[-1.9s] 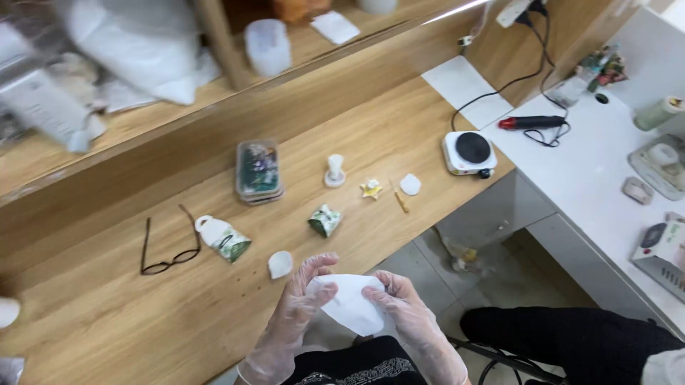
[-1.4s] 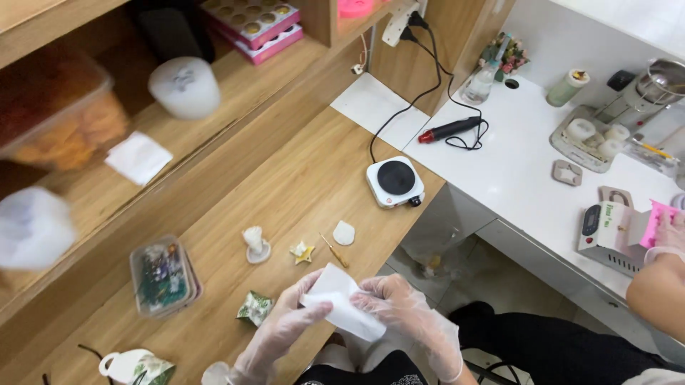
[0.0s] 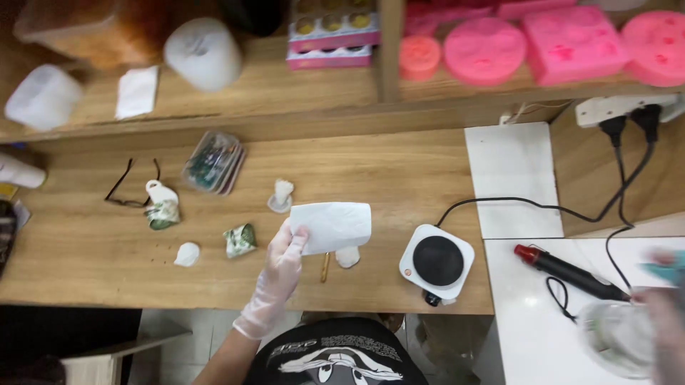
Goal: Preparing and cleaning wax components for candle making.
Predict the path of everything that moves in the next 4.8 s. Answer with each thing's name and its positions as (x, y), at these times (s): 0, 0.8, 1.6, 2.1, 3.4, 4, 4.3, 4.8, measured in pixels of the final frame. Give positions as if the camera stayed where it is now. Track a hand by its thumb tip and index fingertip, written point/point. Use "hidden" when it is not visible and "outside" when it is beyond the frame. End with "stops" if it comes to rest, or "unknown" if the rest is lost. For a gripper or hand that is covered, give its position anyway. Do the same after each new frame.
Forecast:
white tissue: (332, 226) (170, 266) (168, 252) (214, 229) (334, 262) (472, 265) (426, 261) (437, 250)
clear spray bottle with teal nozzle: hidden (204, 317) (207, 301) (289, 199) (327, 169) stops
left hand: (300, 229)/(308, 219) (144, 278)/(159, 263) (139, 262)/(159, 247) (182, 236)/(199, 225) (325, 244)/(344, 243) (331, 256)/(338, 270) (314, 255)/(321, 266) (297, 253)/(305, 262)

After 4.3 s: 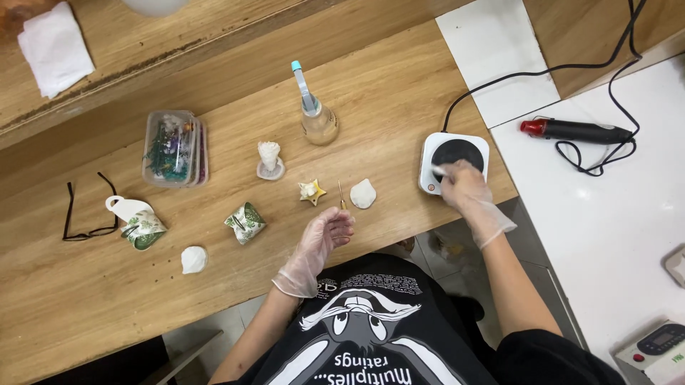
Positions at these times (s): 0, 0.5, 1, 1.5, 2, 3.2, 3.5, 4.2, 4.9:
white tissue: (442, 171) (446, 159) (457, 158) (455, 159) (444, 168) (446, 152) (455, 144) (389, 192) (448, 168)
left hand: (334, 209)/(344, 217) (316, 214)/(327, 220) (305, 219)/(317, 224) (301, 220)/(313, 224) (300, 222)/(312, 226) (301, 221)/(313, 224) (309, 218)/(319, 218) (352, 192)/(358, 186) (416, 177)/(402, 153)
right hand: (450, 177)/(446, 166) (451, 170)/(449, 167) (468, 156)/(468, 149) (466, 161)/(462, 154) (455, 173)/(451, 165) (458, 155)/(454, 151) (465, 149)/(464, 141) (411, 181)/(404, 173) (479, 172)/(493, 149)

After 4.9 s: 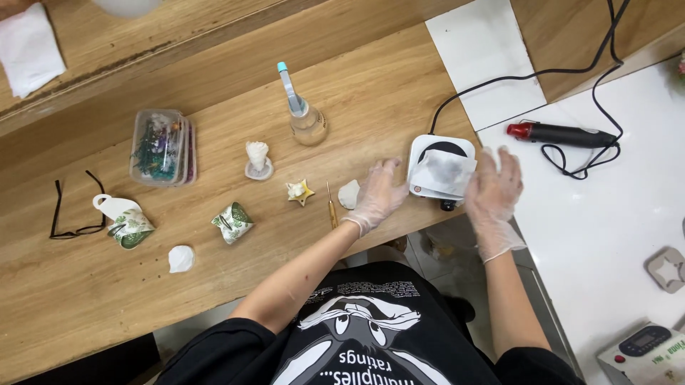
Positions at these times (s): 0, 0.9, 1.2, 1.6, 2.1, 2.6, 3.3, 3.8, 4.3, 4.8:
white tissue: (442, 173) (444, 167) (411, 176) (418, 193) (451, 161) (445, 161) (512, 121) (438, 167) stops
left hand: (410, 182)/(396, 159) (398, 201)/(392, 189) (381, 174)/(400, 184) (411, 190)/(412, 180) (412, 172)/(395, 149) (388, 198)/(379, 183) (371, 204)/(368, 197) (363, 211)/(362, 206) (354, 217)/(352, 213) (355, 219)/(355, 215)
right hand: (472, 178)/(486, 155) (466, 162)/(474, 160) (420, 206)/(423, 205) (443, 207)/(450, 184) (453, 179)/(475, 152) (454, 180)/(469, 156) (489, 154)/(491, 155) (423, 194)/(439, 165) (451, 195)/(454, 189) (444, 204)/(453, 192)

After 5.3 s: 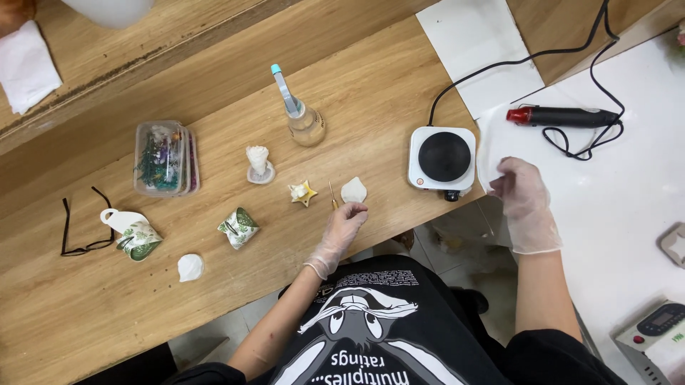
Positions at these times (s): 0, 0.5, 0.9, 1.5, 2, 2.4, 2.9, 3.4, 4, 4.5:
white tissue: (497, 148) (417, 200) (422, 184) (411, 160) (412, 196) (415, 192) (423, 185) (467, 159) (460, 147) (458, 141)
left hand: (365, 214)/(364, 210) (391, 173)/(404, 169) (405, 174)/(415, 168) (389, 170)/(387, 152) (396, 203)/(414, 176) (403, 193)/(408, 188) (411, 183)/(431, 198) (380, 201)/(389, 210) (361, 195)/(369, 202) (357, 191)/(365, 199)
right hand: (503, 161)/(499, 162) (451, 194)/(444, 191) (446, 166)/(448, 157) (426, 179)/(450, 153) (436, 201)/(439, 177) (430, 203)/(436, 195) (418, 201)/(427, 186) (468, 157)/(472, 154) (459, 152)/(459, 149) (459, 146)/(457, 145)

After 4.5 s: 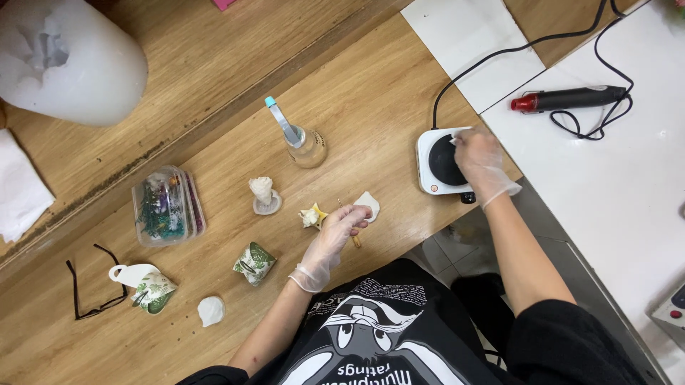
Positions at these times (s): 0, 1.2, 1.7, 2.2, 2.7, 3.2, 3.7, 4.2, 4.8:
white tissue: (457, 138) (374, 233) (385, 229) (470, 164) (443, 174) (431, 174) (400, 170) (455, 268) (469, 159)
left hand: (361, 210)/(370, 215) (370, 231)/(375, 228) (385, 229)/(380, 213) (390, 236)/(380, 211) (364, 238)/(358, 221) (357, 241)/(354, 224) (361, 229)/(356, 213) (433, 131)/(426, 116) (350, 148)/(355, 141)
right hand: (458, 143)/(456, 141) (471, 203)/(468, 204) (442, 206)/(454, 189) (474, 162)/(474, 156) (446, 176)/(445, 171) (438, 177)/(434, 172) (413, 176)/(407, 171) (454, 260)/(450, 256) (475, 158)/(475, 151)

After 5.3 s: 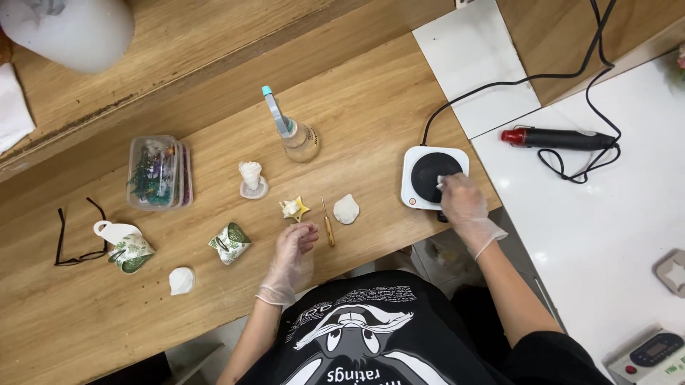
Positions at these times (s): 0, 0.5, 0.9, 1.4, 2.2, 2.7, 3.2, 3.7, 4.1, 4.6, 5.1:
white tissue: (441, 182) (437, 194) (357, 220) (376, 183) (395, 193) (380, 201) (360, 221) (316, 228) (357, 172) stops
left hand: (305, 229)/(311, 225) (314, 228)/(320, 226) (303, 232)/(309, 229) (280, 244)/(287, 240) (280, 250)/(287, 247) (281, 251)/(288, 248) (290, 251)/(298, 247) (290, 250)/(297, 247) (308, 238)/(314, 237) (356, 228)/(360, 229) (353, 231)/(358, 231)
right hand: (442, 181)/(441, 180) (439, 193)/(438, 189) (365, 218)/(363, 211) (391, 185)/(388, 180) (397, 193)/(396, 188) (388, 205)/(387, 201) (369, 223)/(367, 218) (330, 231)/(323, 224) (422, 190)/(435, 169) outside outside

